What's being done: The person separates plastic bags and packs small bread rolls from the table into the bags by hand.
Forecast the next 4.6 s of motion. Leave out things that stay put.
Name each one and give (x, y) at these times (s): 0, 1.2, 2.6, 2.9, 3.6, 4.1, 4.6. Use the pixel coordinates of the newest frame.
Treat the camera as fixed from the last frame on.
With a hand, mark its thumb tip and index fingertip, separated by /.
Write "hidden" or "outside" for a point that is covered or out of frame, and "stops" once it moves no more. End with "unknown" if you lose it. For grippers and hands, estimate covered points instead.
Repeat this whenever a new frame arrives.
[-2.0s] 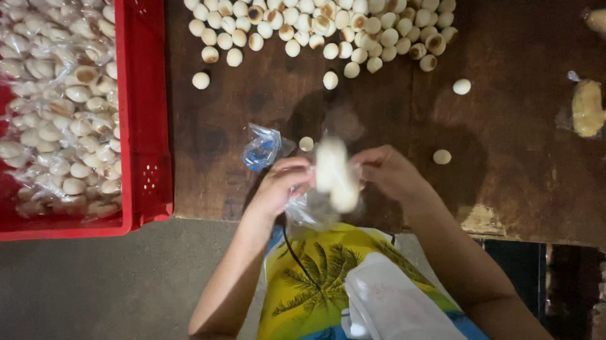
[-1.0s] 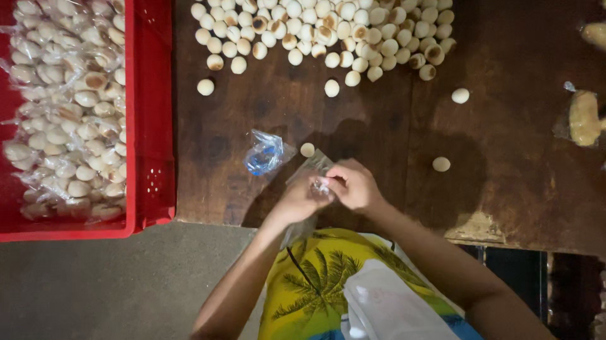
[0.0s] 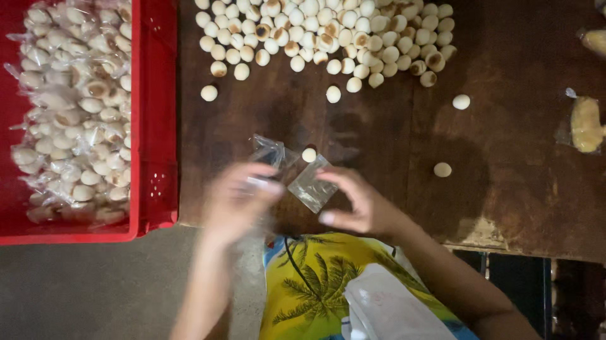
clear plastic bag: hidden (350, 181) (334, 174) (330, 170) (340, 174) (333, 186) (342, 197)
bunch of empty clear plastic bags: (258, 208) (312, 219) (320, 209) (314, 207) (306, 230) hidden hidden
small round bread roll: (442, 169) (442, 169) (466, 136) hidden hidden hidden hidden
small round bread roll: (461, 102) (461, 102) (461, 102) (468, 86) hidden hidden hidden
small browned bread roll: (428, 79) (428, 79) (428, 79) (428, 79) (358, 175) hidden hidden
left hand: (272, 192)/(269, 177) (320, 186)/(312, 176) (318, 186)/(324, 161) (312, 182)/(317, 158) (328, 185)/(334, 156) (325, 191)/(338, 165) (324, 200)/(323, 188)
right hand: (331, 211)/(326, 178) (374, 160)/(372, 157) (439, 130)/(458, 126) (446, 96)/(468, 91) (362, 182)/(349, 166) (336, 208)/(336, 188) (349, 176)/(347, 172)

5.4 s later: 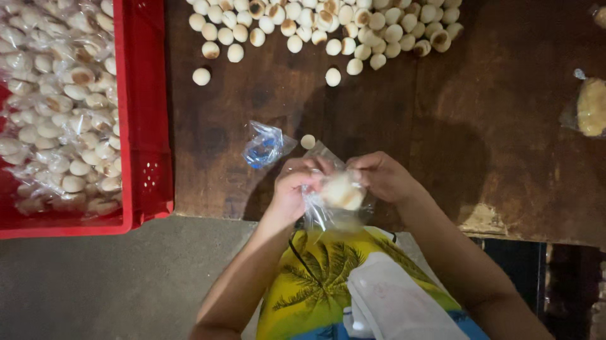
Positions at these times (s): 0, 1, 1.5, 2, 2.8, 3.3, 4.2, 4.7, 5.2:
clear plastic bag: (341, 192) (322, 185) (310, 189) hidden hidden hidden hidden hidden hidden
clear plastic bag: hidden hidden hidden hidden (334, 167) (325, 167) (308, 169) (315, 172) (313, 174)
bunch of empty clear plastic bags: (327, 219) (302, 225) (283, 214) (258, 200) (301, 198) (307, 205) hidden hidden hidden
handful of small bread rolls: hidden hidden hidden hidden (442, 40) (442, 40) (432, 50) (395, 134) (342, 188)
left hand: (315, 178)/(317, 187) (326, 189)/(330, 177) (277, 195)/(287, 183) (288, 180)/(295, 172) (315, 161)/(317, 165) (313, 168)/(313, 167) (288, 178)/(293, 156) (306, 171)/(310, 145) (318, 194)/(339, 164)
right hand: (355, 178)/(346, 179) (327, 176)/(329, 173) (340, 178)/(336, 175) (317, 219)/(307, 194) (356, 156)/(366, 140) (340, 172)/(340, 163) (402, 65)/(434, 40) (400, 127)/(380, 123) (356, 171)/(330, 192)

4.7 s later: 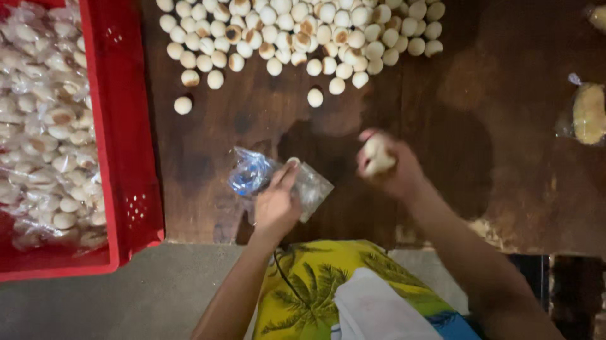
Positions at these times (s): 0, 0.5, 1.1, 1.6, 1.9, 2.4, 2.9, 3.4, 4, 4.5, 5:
clear plastic bag: (303, 192) (302, 194) (327, 211) (329, 196) (328, 180) (312, 230) (311, 208) (319, 230) hidden hidden hidden
bunch of empty clear plastic bags: hidden hidden (267, 252) (280, 245) (299, 237) (290, 252) hidden hidden hidden hidden (266, 225)
handful of small bread rolls: (377, 156) (327, 213) (328, 233) (319, 210) (317, 194) (303, 244) (307, 244) (311, 244) hidden hidden hidden
left hand: (294, 192)/(296, 165) (308, 214)/(327, 182) (308, 224)/(314, 200) (309, 211)/(320, 204) (295, 201)/(302, 197) (315, 217)/(319, 207) (313, 208)/(316, 198) (304, 226)/(308, 219) (191, 225)/(182, 213) (271, 200)/(272, 197) (256, 180)/(255, 170)
right hand: (387, 143)/(367, 138) (345, 189)/(320, 210) (329, 198)/(327, 192) (342, 196)/(334, 192) (342, 198)/(335, 193) (320, 222)/(319, 219) (318, 198)/(314, 197) (318, 209)/(308, 212) (334, 195)/(330, 186) (303, 233)/(299, 190) (339, 166)/(339, 178)

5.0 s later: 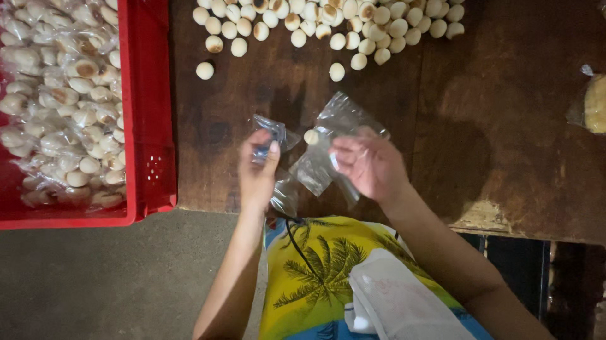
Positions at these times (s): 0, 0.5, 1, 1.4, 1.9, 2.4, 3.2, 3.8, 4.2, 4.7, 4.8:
clear plastic bag: (346, 137) (340, 136) (327, 155) (289, 159) (305, 164) (326, 168) (307, 185) (318, 180) (321, 177) (335, 184) (329, 172)
bunch of empty clear plastic bags: (283, 194) (302, 197) hidden hidden hidden hidden hidden hidden hidden hidden hidden
handful of small bread rolls: hidden hidden (372, 59) (372, 59) (364, 68) (346, 127) (305, 199) (331, 185) (335, 189) (341, 194) (332, 177)
left hand: (277, 147)/(274, 139) (304, 162)/(309, 167) (293, 166)/(290, 171) (275, 173)/(278, 152) (284, 176)/(290, 155) (307, 174)/(316, 158) (289, 213)/(297, 206) (306, 194)/(311, 161) (303, 182)/(316, 145) (310, 188)/(321, 172) (307, 175)/(308, 173)
right hand: (360, 138)/(360, 149) (387, 126)/(391, 118) (348, 173)/(348, 165) (333, 131)/(332, 110) (349, 84)/(357, 65) (338, 134)/(345, 120) (302, 213)/(298, 195) (334, 183)/(318, 172) (324, 197)/(318, 170) (338, 169)/(336, 159) (338, 152)/(331, 144)

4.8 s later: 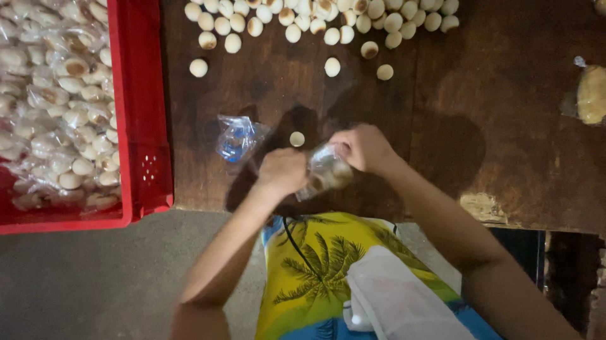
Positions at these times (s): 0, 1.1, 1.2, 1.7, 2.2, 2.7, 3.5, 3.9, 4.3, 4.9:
clear plastic bag: (327, 172) (326, 194) (324, 200) (320, 179) (272, 161) hidden hidden hidden hidden hidden
clear plastic bag: hidden hidden hidden hidden hidden hidden (335, 160) (334, 148) (320, 140) (268, 155)
bunch of empty clear plastic bags: hidden (297, 215) hidden hidden hidden (285, 199) (279, 217) (278, 212) (276, 207) (274, 200)
handful of small bread rolls: (329, 177) (328, 199) (326, 204) (300, 184) (271, 161) hidden hidden hidden hidden hidden
left hand: (305, 175)/(306, 173) (326, 188)/(327, 174) (325, 189)/(326, 161) (327, 183)/(328, 173) (234, 181)/(230, 179) (260, 165)/(267, 165) (282, 157)/(294, 151) (319, 164)/(318, 165) (305, 173)/(307, 175) (251, 174)/(252, 149)
right hand: (335, 151)/(328, 144) (323, 188)/(319, 188) (318, 181)/(315, 178) (324, 169)/(325, 164) (339, 166)/(333, 156) (304, 214)/(294, 177) (362, 141)/(354, 138) (333, 160)/(330, 148) (326, 161)/(322, 148) (352, 71)/(368, 53)

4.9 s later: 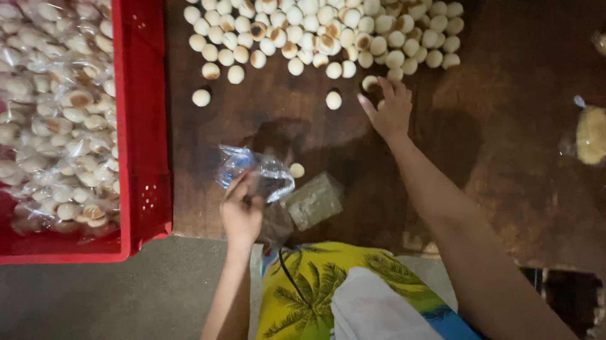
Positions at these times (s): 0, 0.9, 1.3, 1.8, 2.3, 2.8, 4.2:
clear plastic bag: (271, 179) (321, 196) (324, 199) (332, 217) (331, 183) (310, 224) (248, 203)
small round bread roll: (333, 100) (324, 182) hidden hidden hidden hidden hidden
small browned bread roll: (370, 84) (351, 222) hidden hidden hidden hidden hidden
left hand: (253, 197)/(255, 172) (323, 200)/(319, 167) (318, 203)/(324, 169) (315, 217)/(318, 194) (315, 216)/(318, 216) (306, 204)/(306, 207) (201, 210)/(205, 207)
right hand: (359, 97)/(376, 79) (341, 193)/(330, 175) (332, 216)/(327, 186) (333, 195)/(331, 185) (349, 208)/(341, 210) (340, 209)/(333, 207) (352, 205)/(348, 197)

